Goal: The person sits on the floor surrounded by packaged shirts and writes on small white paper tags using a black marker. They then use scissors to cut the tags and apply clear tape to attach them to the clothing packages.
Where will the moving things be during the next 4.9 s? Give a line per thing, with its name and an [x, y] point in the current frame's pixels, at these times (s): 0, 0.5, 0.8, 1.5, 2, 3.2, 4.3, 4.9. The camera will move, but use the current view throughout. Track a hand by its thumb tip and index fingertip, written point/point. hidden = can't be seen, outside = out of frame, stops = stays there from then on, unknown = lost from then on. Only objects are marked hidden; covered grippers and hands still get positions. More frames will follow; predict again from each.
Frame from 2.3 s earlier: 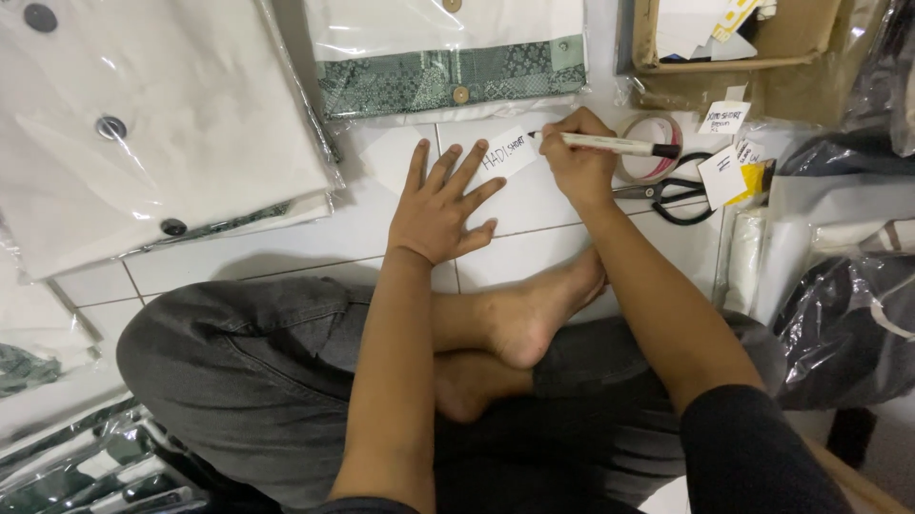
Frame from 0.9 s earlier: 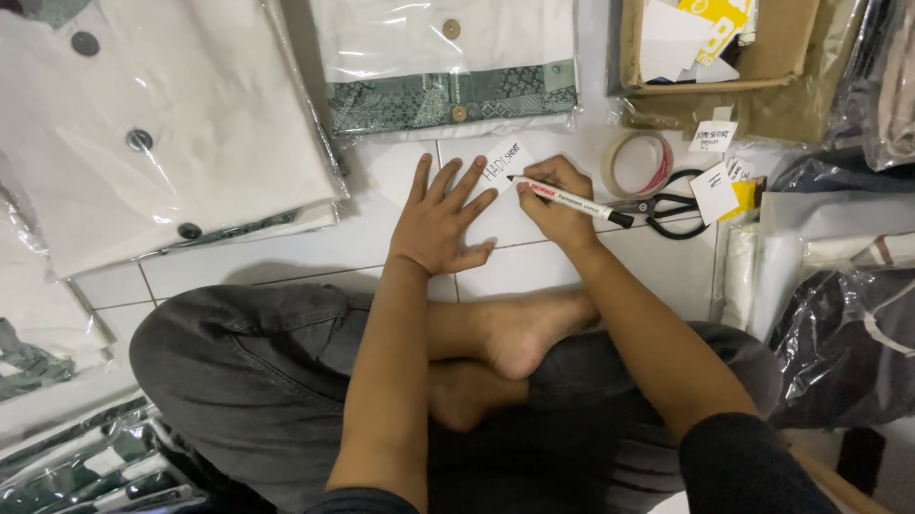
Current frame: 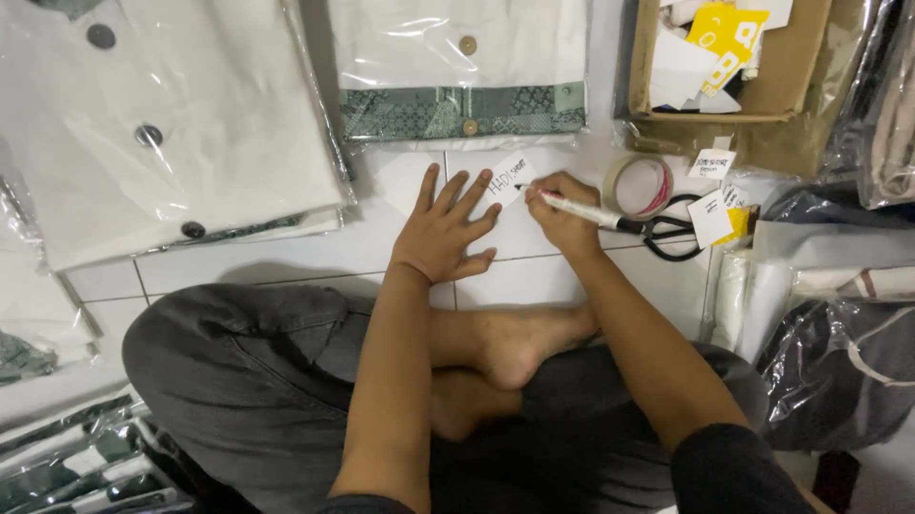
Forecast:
white marker pen: [575, 208] [561, 207] [558, 208] [557, 208] [565, 216] [583, 209] [688, 346] [623, 371]
black marker cap: [631, 226] [619, 219] [617, 217] [621, 213] [622, 221] [637, 215] [731, 288] [528, 311]
left hand: [491, 253]/[493, 211] [490, 253]/[491, 214] [490, 252]/[490, 215] [491, 251]/[490, 214] [492, 251]/[491, 214] [493, 250]/[493, 212] [497, 266]/[480, 209] [522, 316]/[520, 291]
right hand: [528, 193]/[532, 190] [520, 192]/[527, 200] [520, 190]/[529, 204] [523, 193]/[528, 206] [522, 196]/[534, 208] [538, 190]/[544, 204] [632, 267]/[606, 278] [562, 268]/[583, 269]

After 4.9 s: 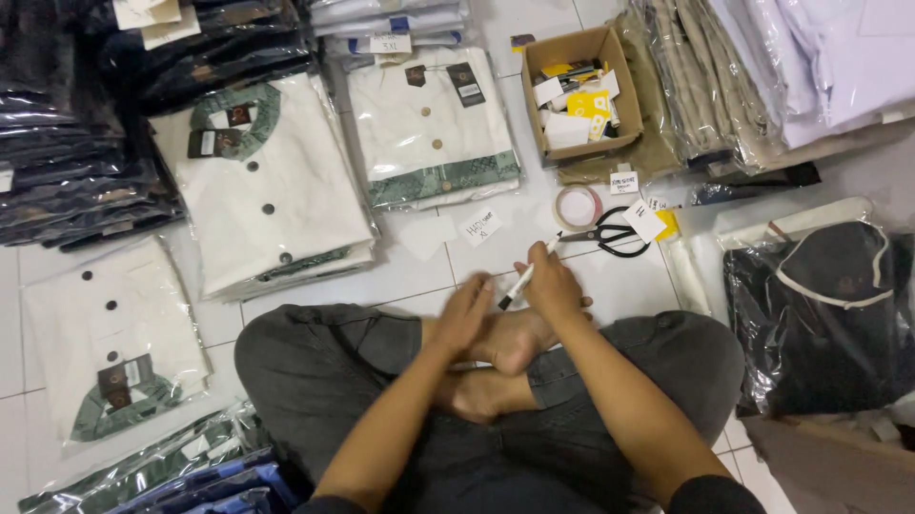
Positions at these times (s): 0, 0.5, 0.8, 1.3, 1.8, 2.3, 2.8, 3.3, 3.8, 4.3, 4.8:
white marker pen: [530, 270] [551, 278] [555, 288] [544, 288] [536, 288] [506, 280] [497, 300] stops
black marker cap: [505, 303] [470, 304] [480, 279] [493, 287] [495, 303] [483, 303] [470, 303] hidden hidden hidden hidden
roll of tape: [578, 207] [578, 207] [578, 207] [578, 207] [578, 207] [578, 207] [571, 210] [466, 283] stops
left hand: [489, 288]/[490, 282] [464, 279]/[481, 300] [468, 279]/[477, 272] [485, 290]/[489, 276] [500, 313]/[502, 303] [476, 303]/[483, 289] [489, 302]/[484, 280] [456, 270]/[464, 257] [458, 270]/[464, 254] [454, 289]/[455, 260] [458, 290]/[461, 257]
right hand: [518, 264]/[534, 264] [539, 263]/[545, 240] [544, 275]/[537, 278] [533, 281]/[528, 285] [516, 295]/[518, 300] [508, 299]/[513, 283] [560, 227]/[562, 227] [493, 280]/[493, 249] [489, 277]/[492, 268] [520, 252]/[513, 251] [495, 271]/[494, 270]

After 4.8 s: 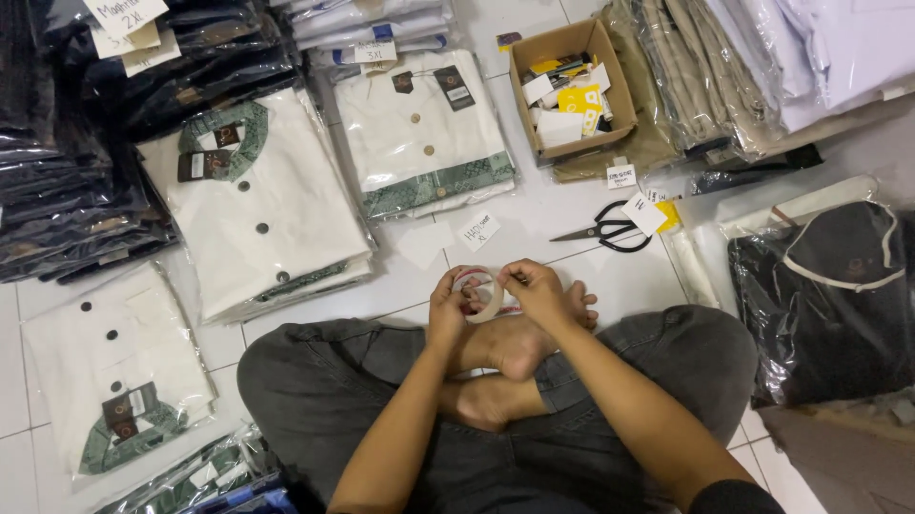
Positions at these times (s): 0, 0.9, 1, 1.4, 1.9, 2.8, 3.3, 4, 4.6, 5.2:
roll of tape: [475, 294] [473, 291] [481, 301] [485, 316] [480, 312] [461, 302] [465, 304] [471, 311] [464, 303] [463, 309]
black-handled scissors: [600, 230] [600, 230] [600, 230] [600, 230] [600, 230] [555, 254] [525, 304] [523, 305] [550, 279] [594, 264]
left hand: [465, 300]/[466, 267] [470, 297]/[452, 259] [482, 294]/[470, 256] [491, 299]/[497, 285] [482, 290]/[490, 284] [453, 283]/[464, 278] [459, 279]/[469, 276] [471, 282]/[484, 279] [452, 271]/[463, 268] [455, 273]/[462, 254]
right hand: [502, 279]/[501, 278] [509, 272]/[506, 286] [508, 276]/[506, 285] [498, 282]/[500, 286] [581, 226]/[574, 210] [567, 289]/[558, 229] [548, 348]/[521, 294] [531, 328]/[519, 302] [564, 305]/[545, 275] [542, 260]/[546, 242]

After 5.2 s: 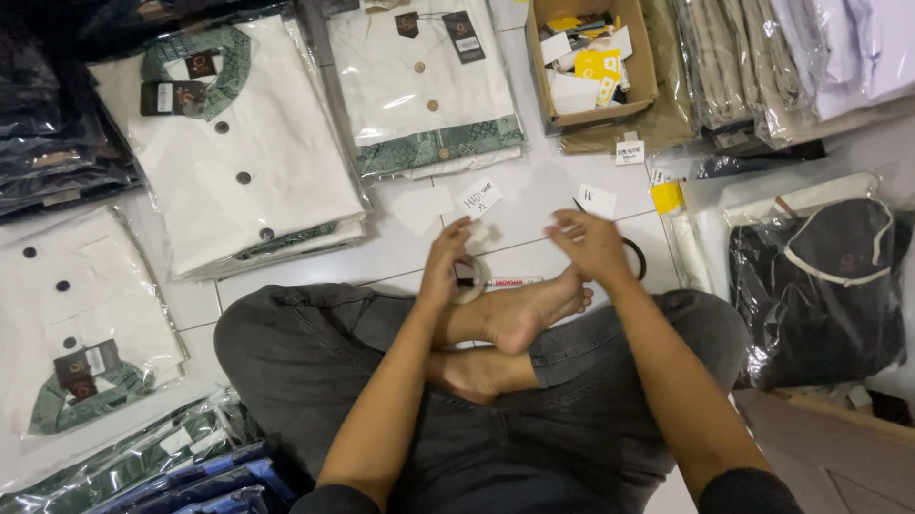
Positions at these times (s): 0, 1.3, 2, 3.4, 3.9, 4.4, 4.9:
white paper tag marked HADI XL: [479, 197] [494, 226] [492, 226] [454, 176] [452, 163] stops
left hand: [462, 243]/[469, 223] [491, 248]/[497, 233] [491, 246]/[497, 233] [430, 190]/[429, 172] [436, 174]/[444, 144] [396, 187]/[404, 143] [399, 189]/[404, 147]
right hand: [553, 234]/[557, 215] [511, 214]/[514, 209] [499, 214]/[505, 208] [465, 176]/[467, 172] [455, 166]/[472, 148] [491, 160]/[485, 125] [494, 161]/[483, 126]

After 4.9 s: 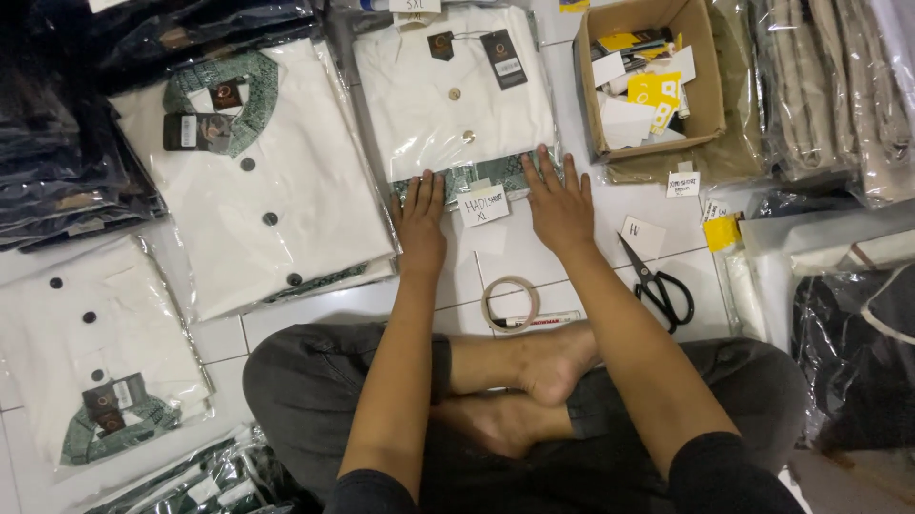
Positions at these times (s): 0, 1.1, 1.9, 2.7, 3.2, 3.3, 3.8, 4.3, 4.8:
roll of tape: [509, 304] [535, 319] [520, 306] [536, 319] [534, 322] [531, 324] [534, 328] [532, 333] [535, 341]
left hand: [431, 220]/[439, 177] [523, 304]/[524, 300] [535, 334]/[535, 308] [538, 338]/[543, 317] stops
right hand: [535, 196]/[525, 159] [550, 309]/[542, 299] [545, 304]/[541, 296] [562, 298]/[559, 310] [544, 306]/[546, 304] [546, 305]/[547, 307] [544, 307]/[543, 301] [540, 312]/[542, 304] [547, 307]/[546, 306]

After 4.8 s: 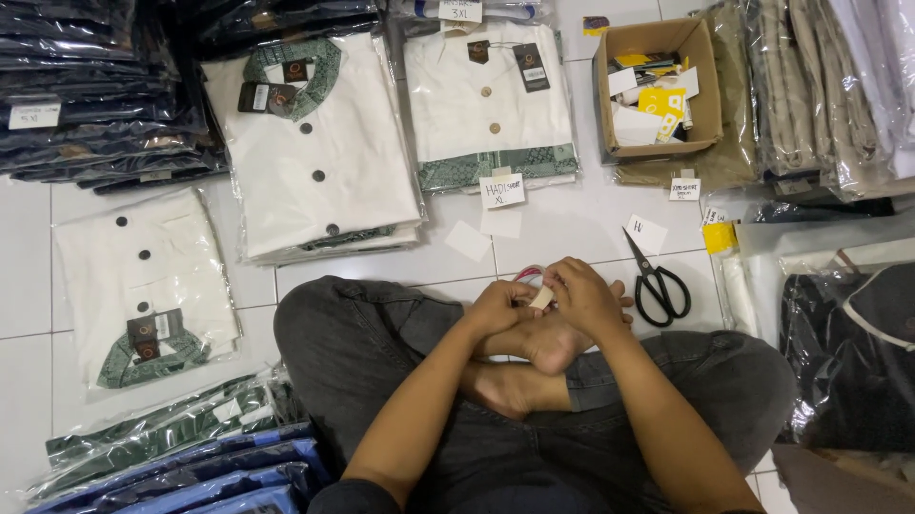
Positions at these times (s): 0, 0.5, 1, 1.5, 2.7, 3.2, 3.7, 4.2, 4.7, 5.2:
white marker pen: hidden hidden hidden [545, 301] hidden [573, 246] [572, 295] [587, 268] [591, 282] [554, 269]
black marker cap: hidden hidden hidden hidden hidden [564, 224] [530, 264] [535, 268] [540, 289] [514, 247]
roll of tape: [535, 288] [541, 292] [532, 290] [533, 289] [605, 199] stops
left hand: [537, 316]/[542, 300] [542, 311]/[549, 297] [537, 296]/[539, 297] [533, 296]/[536, 288] [513, 286]/[511, 256] [515, 287]/[515, 259] [532, 272]/[534, 253] [539, 273]/[538, 266] [538, 285]/[537, 304] [515, 250]/[520, 242]
right hand: [549, 282]/[549, 282] [569, 271]/[567, 275] [553, 281]/[552, 267] [553, 287]/[549, 278] [544, 301]/[545, 300] [573, 269]/[586, 249] [605, 270]/[551, 273] [586, 253]/[562, 261] [588, 263]/[559, 280] [558, 270]/[551, 272]

